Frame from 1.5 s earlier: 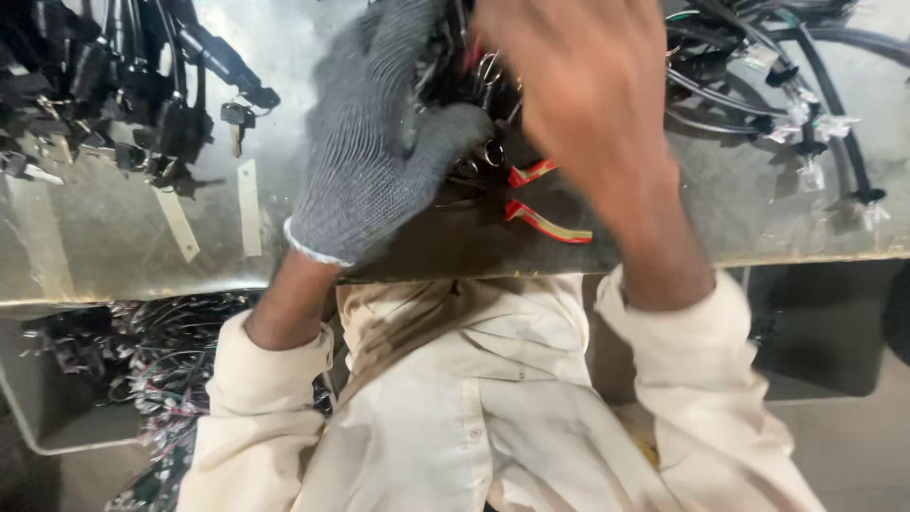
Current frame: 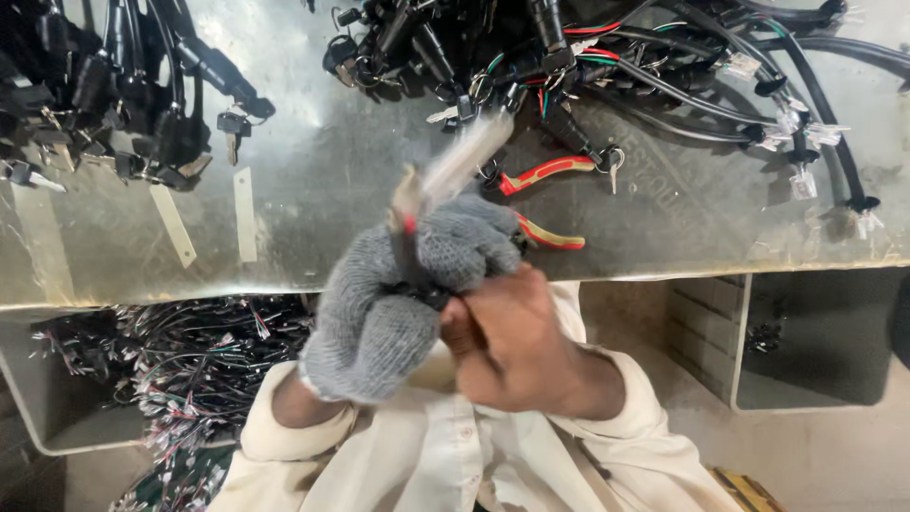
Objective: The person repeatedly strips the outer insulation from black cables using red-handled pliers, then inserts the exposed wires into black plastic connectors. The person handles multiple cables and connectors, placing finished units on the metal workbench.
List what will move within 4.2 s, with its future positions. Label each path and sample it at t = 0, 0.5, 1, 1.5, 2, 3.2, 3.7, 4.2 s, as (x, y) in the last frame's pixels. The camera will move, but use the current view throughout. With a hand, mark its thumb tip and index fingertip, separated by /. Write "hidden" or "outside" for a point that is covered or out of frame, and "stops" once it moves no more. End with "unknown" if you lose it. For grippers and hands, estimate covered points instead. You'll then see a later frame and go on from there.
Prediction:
red and yellow long-nose pliers: (523, 201) (523, 201) (523, 201) (523, 201) (523, 201) (523, 201) (644, 215) (517, 229)
black key switch with cable: (427, 284) (570, 362) (488, 303) (489, 231) (500, 238) (415, 189) (485, 254) (453, 249)
left hand: (397, 284)/(427, 225) (589, 403)/(579, 317) (490, 311)/(516, 315) (480, 260)/(457, 214) (492, 267)/(449, 197) (424, 216)/(423, 170) (463, 270)/(481, 223) (446, 282)/(446, 206)
right hand: (435, 312)/(452, 315) (848, 425)/(796, 363) (674, 144)/(681, 95) (512, 248)/(499, 202) (500, 249)/(491, 223) (460, 262)/(508, 178) (558, 248)/(552, 203) (474, 218)/(523, 208)

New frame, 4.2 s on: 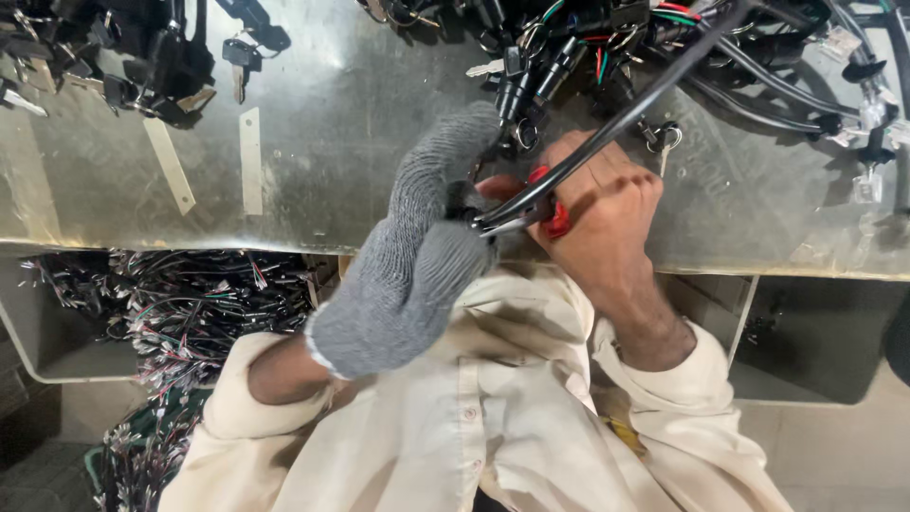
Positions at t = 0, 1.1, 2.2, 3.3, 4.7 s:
red and yellow long-nose pliers: (546, 205) (529, 226) (580, 160) (594, 154) (594, 154)
black key switch with cable: hidden hidden hidden (428, 206) (503, 217)
left hand: (465, 256)/(472, 171) (496, 274)/(491, 161) unknown
right hand: (496, 187)/(552, 181) (505, 210)/(525, 182) (517, 163)/(606, 109) (481, 256)/(513, 236) (607, 188)/(616, 161)

